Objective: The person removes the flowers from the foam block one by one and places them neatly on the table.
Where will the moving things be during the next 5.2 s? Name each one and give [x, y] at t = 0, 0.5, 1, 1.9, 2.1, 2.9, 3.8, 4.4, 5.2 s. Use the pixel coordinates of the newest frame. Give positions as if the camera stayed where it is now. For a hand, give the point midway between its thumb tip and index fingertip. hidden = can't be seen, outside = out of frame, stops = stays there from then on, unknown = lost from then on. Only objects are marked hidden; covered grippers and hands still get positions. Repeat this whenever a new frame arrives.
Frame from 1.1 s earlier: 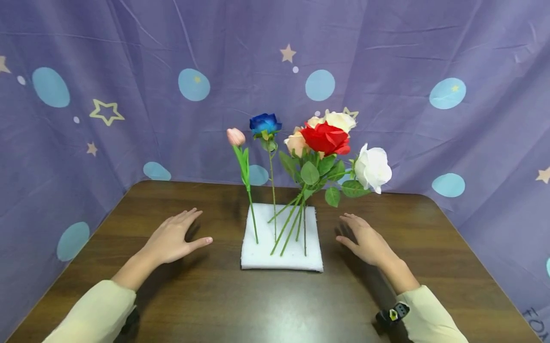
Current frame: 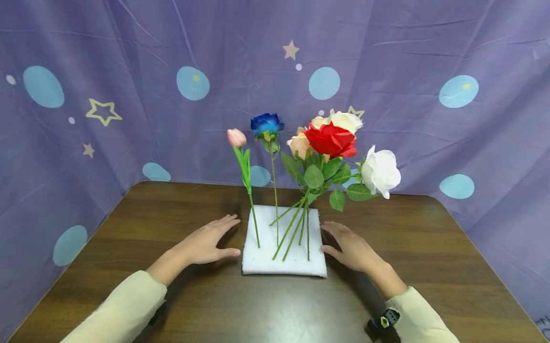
red rose: [314, 182] [314, 182] [313, 183] [315, 184] [316, 183] [319, 184] [324, 184] [325, 184] [329, 184]
left hand: [233, 236] [247, 247] [250, 246] stops
right hand: [315, 237] [305, 244] [303, 246] [301, 249] [302, 249] [300, 250] stops

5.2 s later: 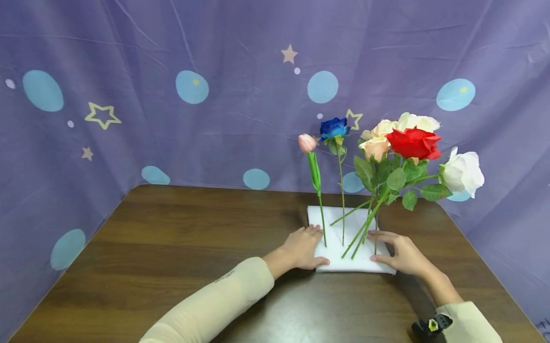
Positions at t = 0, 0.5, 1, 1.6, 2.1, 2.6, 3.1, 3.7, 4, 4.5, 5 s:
pink tulip: [318, 189] [319, 187] [319, 187] [319, 188] [321, 190] [322, 189] [313, 204] [299, 231] [288, 241] [269, 248] [253, 248]
left hand: [319, 246] [318, 244] [319, 230] [317, 214] [318, 206] [319, 205] [309, 215] [294, 236] [283, 244] [263, 248] [248, 245]

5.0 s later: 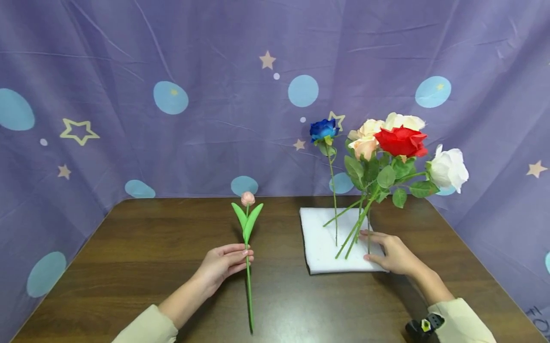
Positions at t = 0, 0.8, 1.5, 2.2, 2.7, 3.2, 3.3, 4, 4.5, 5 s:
pink tulip: [247, 252] [219, 252] [198, 249] [175, 244] [171, 245] [163, 244] [161, 243] [157, 240] stops
left hand: [242, 249] [216, 249] [195, 250] [173, 245] [169, 245] [158, 244] [156, 243] [151, 238] [148, 229] [172, 226]

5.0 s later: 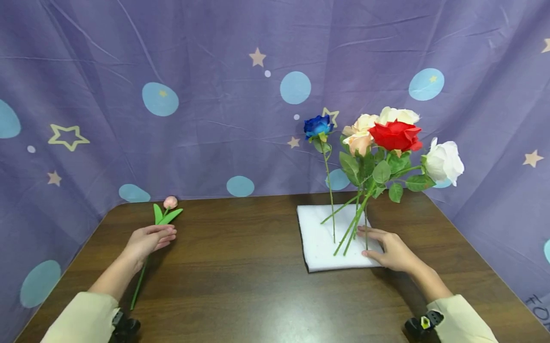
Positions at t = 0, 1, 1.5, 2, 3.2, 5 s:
red rose: [381, 177] [381, 177] [381, 177] [381, 177] [381, 177] [380, 231]
left hand: [167, 229] [222, 228] [235, 231] [247, 230] [302, 228] [348, 253]

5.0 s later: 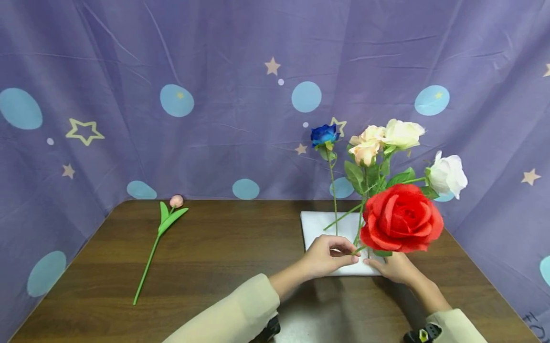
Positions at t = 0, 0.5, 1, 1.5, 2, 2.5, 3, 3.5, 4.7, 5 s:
red rose: [382, 238] [346, 205] [334, 186] [307, 183] [284, 186] [272, 191] [261, 195] [249, 200] [214, 218] [207, 225]
left hand: [351, 258] [341, 238] [337, 219] [311, 214] [289, 210] [276, 213] [264, 215] [251, 218] [212, 231] [206, 236]

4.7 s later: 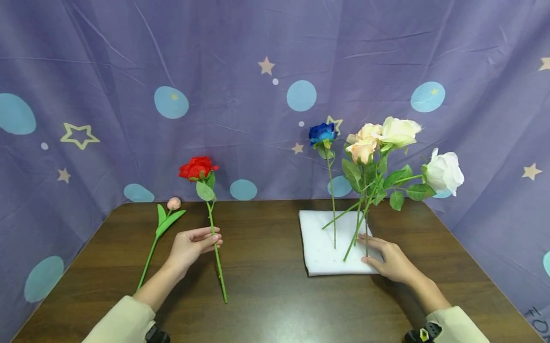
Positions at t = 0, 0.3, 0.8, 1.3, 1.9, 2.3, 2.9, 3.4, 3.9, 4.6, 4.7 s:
red rose: [211, 220] [205, 226] [195, 233] [185, 238] [180, 244] stops
left hand: [210, 233] [204, 238] [193, 245] [181, 248] [173, 253] [170, 247] [194, 235] [229, 227] [257, 221] [295, 215] [299, 214]

